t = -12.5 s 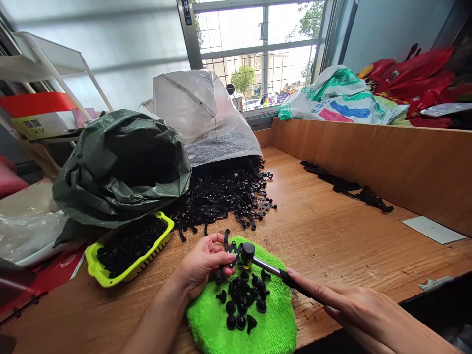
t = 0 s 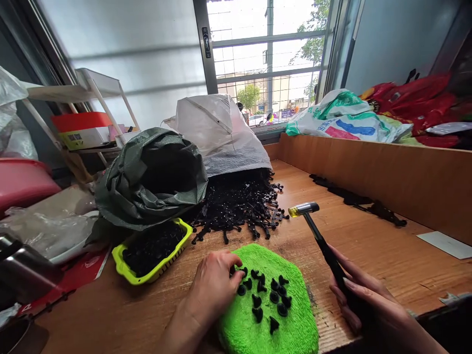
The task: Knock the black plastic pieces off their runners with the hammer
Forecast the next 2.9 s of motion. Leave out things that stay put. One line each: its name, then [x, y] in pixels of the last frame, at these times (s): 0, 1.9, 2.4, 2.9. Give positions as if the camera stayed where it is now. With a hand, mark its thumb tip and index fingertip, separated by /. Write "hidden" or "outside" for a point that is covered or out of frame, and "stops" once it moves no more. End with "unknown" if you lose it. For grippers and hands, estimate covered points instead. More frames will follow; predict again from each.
black plastic runner with pieces: hidden [211, 280] [204, 263] [186, 304]
left hand: [239, 273]/[245, 273] [217, 253]/[221, 259] [198, 274]/[202, 272] [169, 301]/[182, 302]

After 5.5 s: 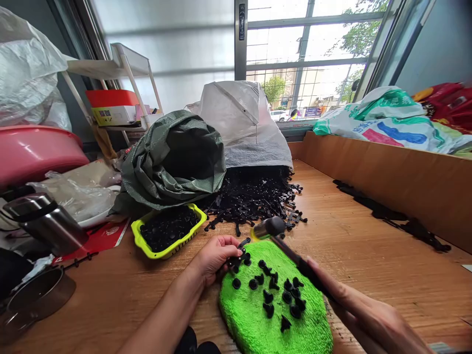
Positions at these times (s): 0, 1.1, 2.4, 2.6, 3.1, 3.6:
small hammer with black handle and yellow tip: hidden [297, 272] [328, 267] [332, 275] [326, 280] [310, 284]
black plastic runner with pieces: [239, 254] [238, 255] [247, 246] [259, 246] stops
left hand: [243, 254]/[240, 251] [245, 253]/[240, 251] [256, 251]/[245, 242] [266, 250]/[255, 241] [271, 253]/[253, 242] [272, 250]/[252, 242]

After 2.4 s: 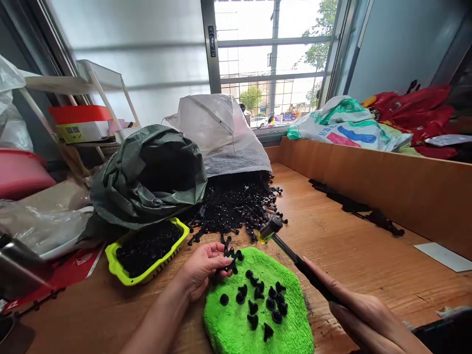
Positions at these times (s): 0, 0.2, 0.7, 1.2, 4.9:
small hammer with black handle and yellow tip: [303, 266] [308, 273] [303, 279] [289, 286] [309, 280]
black plastic runner with pieces: [229, 256] [242, 254] [243, 257] [240, 256] [214, 271]
left hand: [238, 260]/[228, 252] [248, 257]/[238, 249] [252, 259]/[236, 251] [252, 257]/[235, 251] [216, 278]/[212, 266]
right hand: [329, 295]/[305, 261] [334, 304]/[310, 269] [337, 320]/[312, 277] [346, 328]/[302, 283] [342, 318]/[317, 278]

